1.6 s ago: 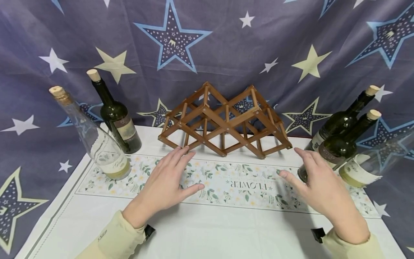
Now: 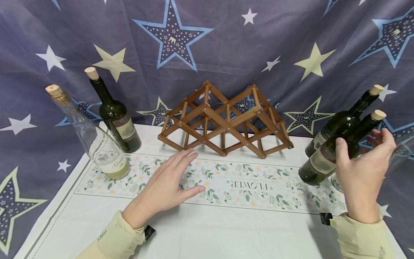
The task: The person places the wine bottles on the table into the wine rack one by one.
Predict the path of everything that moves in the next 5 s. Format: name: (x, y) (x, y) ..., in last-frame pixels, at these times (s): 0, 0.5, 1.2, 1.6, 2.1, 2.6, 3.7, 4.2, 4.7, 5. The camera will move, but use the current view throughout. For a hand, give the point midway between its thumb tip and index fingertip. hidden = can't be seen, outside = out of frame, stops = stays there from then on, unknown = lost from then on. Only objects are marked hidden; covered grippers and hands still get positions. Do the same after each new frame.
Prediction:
dark green wine bottle with brown and cream label: (331, 155) (330, 153) (326, 155) (324, 155) (315, 156) (300, 160) (268, 162) (254, 165) (245, 167) (240, 170)
right hand: (354, 133) (346, 133) (339, 135) (335, 136) (328, 137) (317, 139) (290, 145) (277, 149) (269, 154) (265, 157)

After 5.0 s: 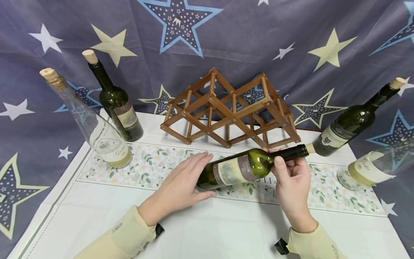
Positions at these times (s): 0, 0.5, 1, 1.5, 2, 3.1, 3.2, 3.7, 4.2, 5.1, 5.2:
dark green wine bottle with brown and cream label: (246, 166) (241, 169) (239, 170) (235, 166) (231, 161) (229, 164) (229, 164) (230, 170) (232, 173) (233, 177) (234, 177)
left hand: (209, 173) (210, 173) (209, 174) (205, 169) (202, 165) (198, 165) (198, 165) (199, 169) (199, 173) (199, 178) (200, 178)
right hand: (272, 153) (268, 157) (265, 157) (261, 155) (254, 157) (252, 169) (252, 169) (248, 168) (248, 169) (246, 174) (246, 175)

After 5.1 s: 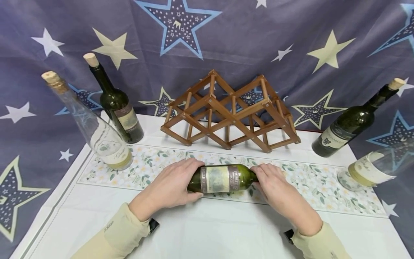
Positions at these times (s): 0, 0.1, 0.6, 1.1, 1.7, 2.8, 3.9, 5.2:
dark green wine bottle with brown and cream label: (234, 178) (235, 178) (241, 181) (253, 182) (269, 182) (297, 178) (308, 173) (297, 167)
left hand: (200, 179) (200, 179) (202, 178) (201, 173) (199, 171) (189, 175) stops
right hand: (246, 175) (247, 176) (253, 180) (265, 183) (282, 186) (307, 189) (318, 189) (306, 188)

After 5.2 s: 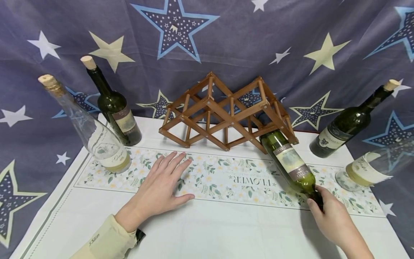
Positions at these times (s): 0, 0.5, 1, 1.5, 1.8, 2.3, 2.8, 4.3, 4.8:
dark green wine bottle with brown and cream label: (295, 168) (286, 163) (280, 157) (277, 152) (276, 150) (275, 145) (273, 140) (272, 136) (272, 135)
right hand: (304, 189) (290, 185) (283, 179) (279, 173) (277, 170) (276, 163) (275, 157) (274, 149) (275, 149)

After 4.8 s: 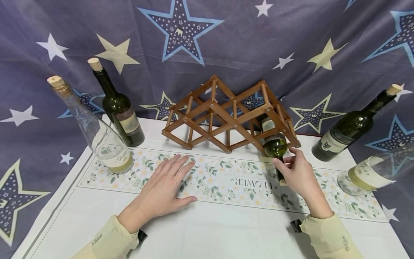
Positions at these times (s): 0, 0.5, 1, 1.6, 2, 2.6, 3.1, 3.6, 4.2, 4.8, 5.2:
clear glass bottle with white and gold label: (386, 165) (386, 165) (386, 165) (386, 165) (386, 165) (390, 163) (388, 163) (386, 163) (385, 163) (386, 156) (381, 153)
right hand: (277, 152) (295, 152) (325, 151) (356, 151) (378, 149) (401, 146) (400, 147) (401, 151) (395, 150) (394, 143) (394, 139)

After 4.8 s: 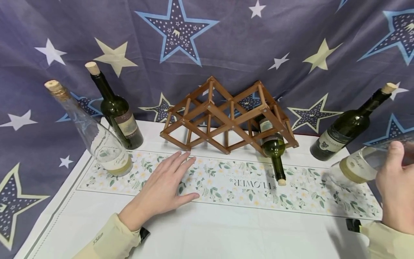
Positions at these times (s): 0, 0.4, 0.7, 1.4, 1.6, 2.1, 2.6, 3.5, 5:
clear glass bottle with white and gold label: (381, 154) (375, 151) (368, 150) (349, 143) (345, 142) (330, 139) (312, 142) (276, 146) (248, 156)
right hand: (390, 141) (389, 137) (389, 134) (373, 129) (366, 129) (351, 129) (329, 131) (288, 138) (259, 150)

